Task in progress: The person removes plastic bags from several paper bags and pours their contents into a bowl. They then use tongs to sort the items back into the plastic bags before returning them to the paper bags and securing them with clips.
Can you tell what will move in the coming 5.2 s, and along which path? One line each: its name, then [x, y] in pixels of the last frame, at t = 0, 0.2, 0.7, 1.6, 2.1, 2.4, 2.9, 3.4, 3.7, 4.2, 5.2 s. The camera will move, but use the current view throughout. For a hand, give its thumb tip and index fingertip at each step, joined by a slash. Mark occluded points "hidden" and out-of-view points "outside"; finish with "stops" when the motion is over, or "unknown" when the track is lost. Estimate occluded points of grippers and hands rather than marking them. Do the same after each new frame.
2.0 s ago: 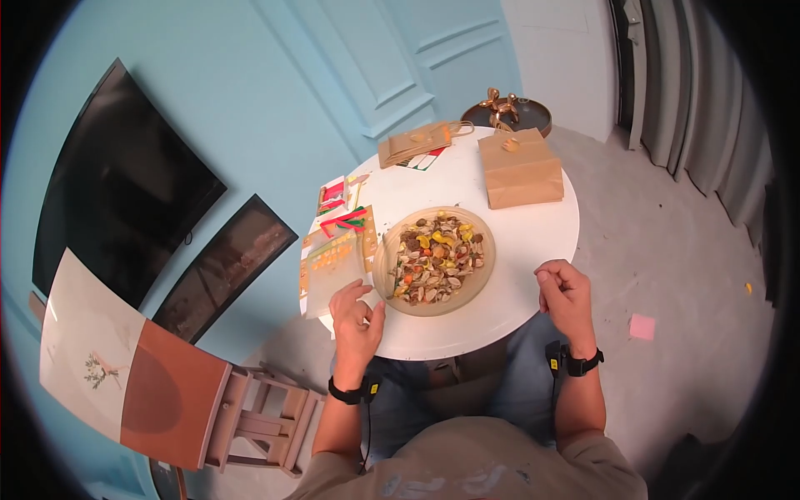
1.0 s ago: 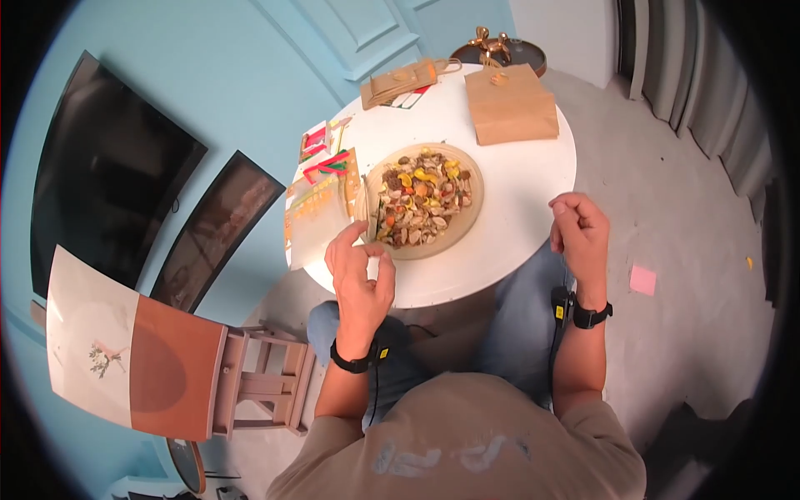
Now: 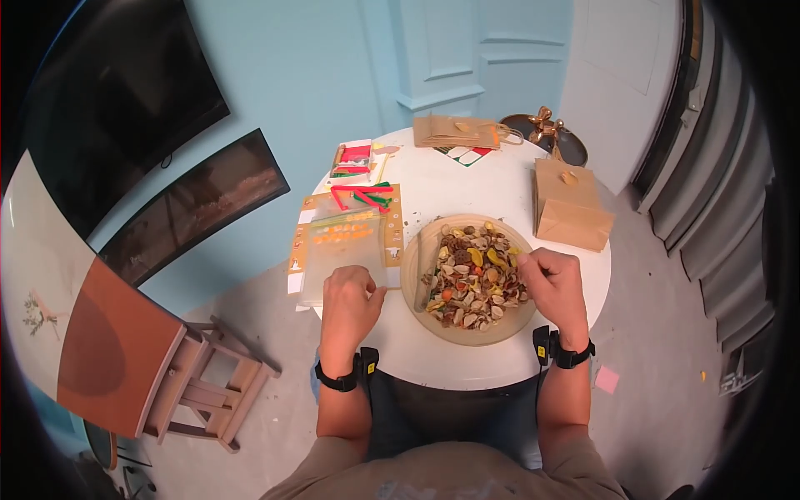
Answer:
clear zip bag with orange print: [342, 252] [342, 252] [342, 256] [352, 248] [436, 297] [485, 328] [479, 345] [475, 358] [467, 353] [454, 324] [468, 397]
left hand: [381, 293]/[370, 292] [374, 299]/[361, 288] [375, 297]/[369, 286] [378, 291]/[379, 288] [499, 369]/[509, 356] [452, 322]/[447, 284] [441, 330]/[445, 299] [441, 339]/[439, 330] [438, 335]/[421, 341] [447, 350]/[425, 356] [470, 385]/[465, 379]
right hand: [521, 255]/[525, 272] [536, 241]/[533, 252] [530, 249]/[528, 259] [481, 283]/[471, 280] [482, 296]/[459, 293] [514, 309]/[497, 314] [499, 328]/[490, 332] [508, 336]/[495, 336] [532, 302]/[525, 292] [471, 365]/[460, 332] [477, 376]/[491, 365]

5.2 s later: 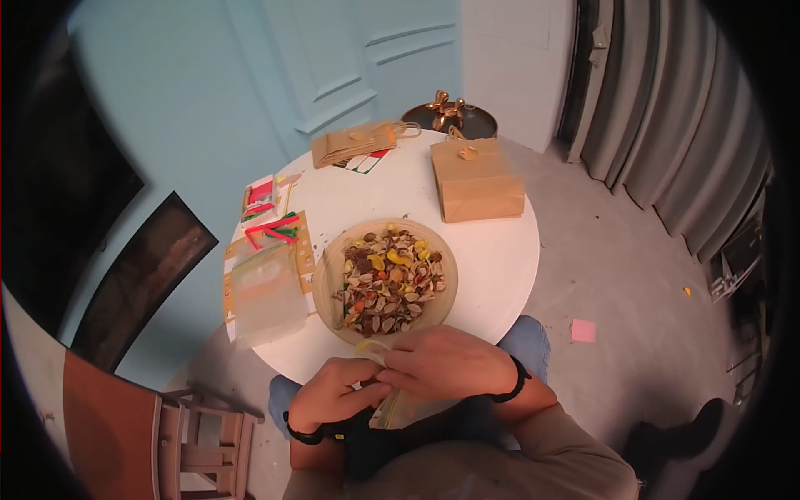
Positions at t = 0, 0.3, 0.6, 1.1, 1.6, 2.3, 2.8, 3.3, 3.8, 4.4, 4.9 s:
clear zip bag with orange print: [400, 400] [388, 392] [388, 383] [424, 351] [433, 344] [484, 250] [472, 259] [472, 259] [475, 261] [472, 264] [463, 274]
metal tongs: [332, 287] [332, 287] [332, 287] [332, 287] [332, 287] [332, 287] [324, 277] [323, 266] [339, 279] [343, 279] [397, 290]
left hand: [388, 390]/[383, 385] [386, 379]/[383, 376] [385, 368]/[385, 373] [412, 376]/[410, 375] [417, 350]/[410, 354] [341, 300]/[323, 305] [341, 293]/[318, 283] [324, 279]/[311, 277] [341, 295]/[328, 292] [342, 295]/[332, 288] [403, 314]/[391, 297]
right hand: [385, 381]/[400, 367] [386, 383]/[398, 367] [404, 385]/[407, 368] [439, 373]/[445, 367] [452, 370]/[468, 356] [512, 234]/[532, 245] [495, 242]/[508, 247] [496, 242]/[508, 249] [498, 243]/[509, 251] [492, 245]/[504, 253] [479, 256]/[489, 262]

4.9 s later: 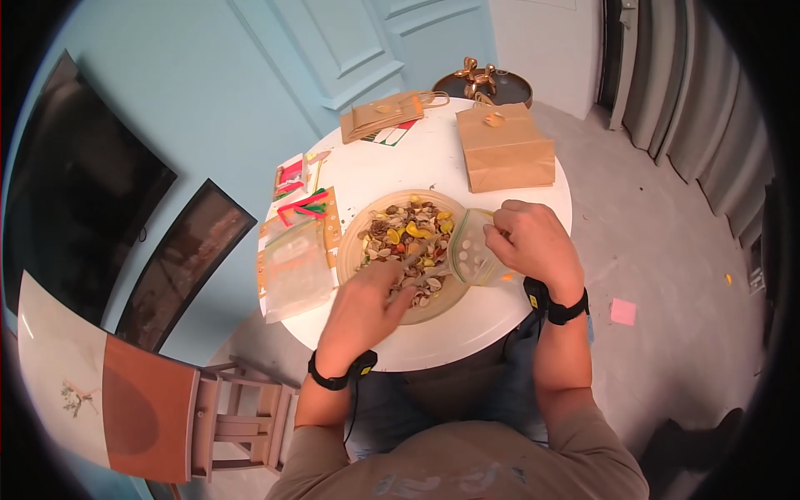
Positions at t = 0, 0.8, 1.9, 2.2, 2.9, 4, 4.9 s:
metal tongs: [406, 265] [356, 247] [344, 245] [348, 249] [372, 253] [372, 222] [383, 262]
left hand: [411, 289]/[400, 272] [359, 259]/[348, 258] [341, 260]/[329, 258] [346, 263]/[336, 259] [365, 268]/[358, 258] [367, 233]/[358, 231] [393, 282]/[385, 268]

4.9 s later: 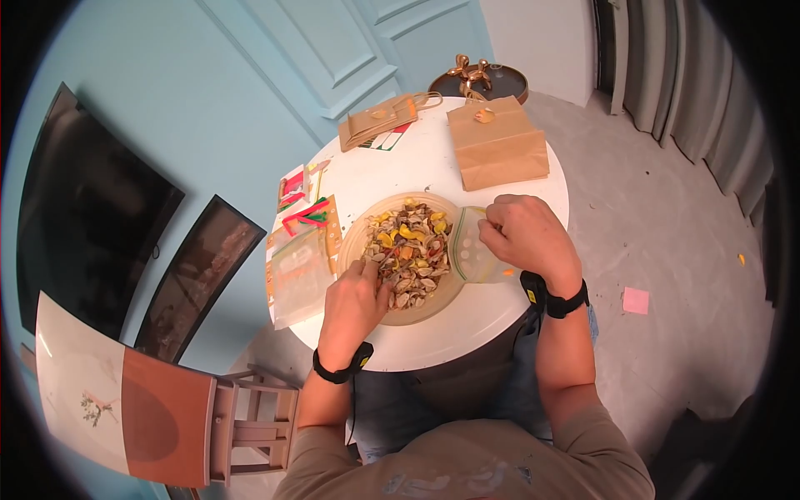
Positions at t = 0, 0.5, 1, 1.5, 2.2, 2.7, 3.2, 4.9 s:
metal tongs: [372, 266] [382, 273] [392, 258] [387, 270] [383, 275] [398, 257] [384, 270] [370, 257]
left hand: [385, 284]/[377, 271] [379, 284]/[374, 274] [386, 274]/[378, 264] [390, 288]/[379, 273] [374, 291]/[370, 284] [409, 275]/[398, 256] [386, 288]/[377, 281] [365, 274]/[358, 271]

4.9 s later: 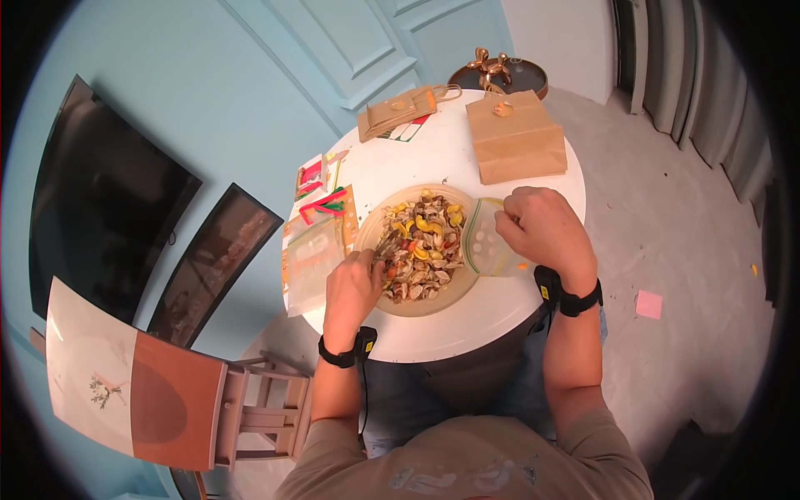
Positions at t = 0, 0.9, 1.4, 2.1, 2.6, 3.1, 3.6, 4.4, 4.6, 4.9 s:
metal tongs: [385, 247] [379, 246] [418, 247] [397, 243] [401, 237] [445, 256] [412, 241] [406, 239] [438, 246] [417, 250]
left hand: [379, 264]/[372, 261] [372, 259]/[366, 256] [407, 265]/[401, 255] [403, 259]/[393, 248] [391, 256]/[387, 248] [444, 280]/[438, 260] [421, 259]/[410, 246] [399, 260]/[395, 251] [428, 267]/[421, 257] [427, 272]/[416, 252]

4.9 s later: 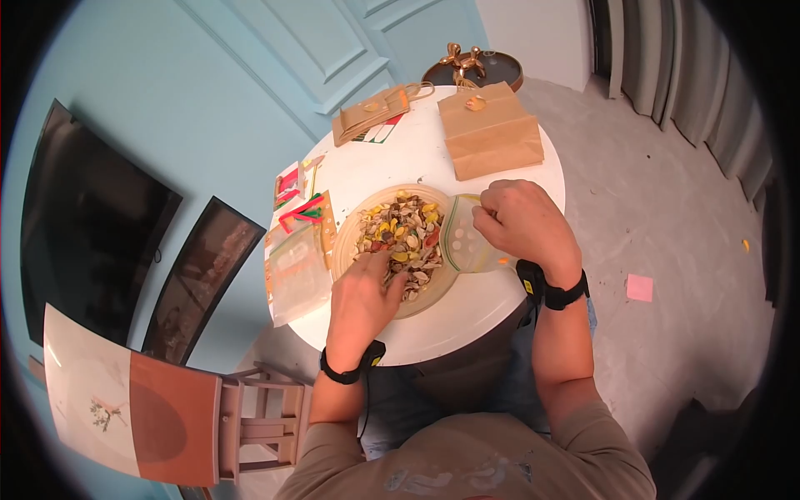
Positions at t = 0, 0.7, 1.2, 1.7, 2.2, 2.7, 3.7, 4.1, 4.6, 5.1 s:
metal tongs: [391, 252] [377, 253] [415, 261] [384, 255] [410, 252] [403, 250] [404, 252] [424, 255] [369, 277] [378, 280]
left hand: [402, 275]/[390, 255] [378, 269]/[370, 258] [415, 280]/[405, 261] [394, 272]/[384, 266] [406, 274]/[397, 262] [413, 270]/[401, 252] [400, 271]/[391, 264] [423, 280]/[411, 262] [374, 301]/[362, 283] [382, 293]/[371, 278]

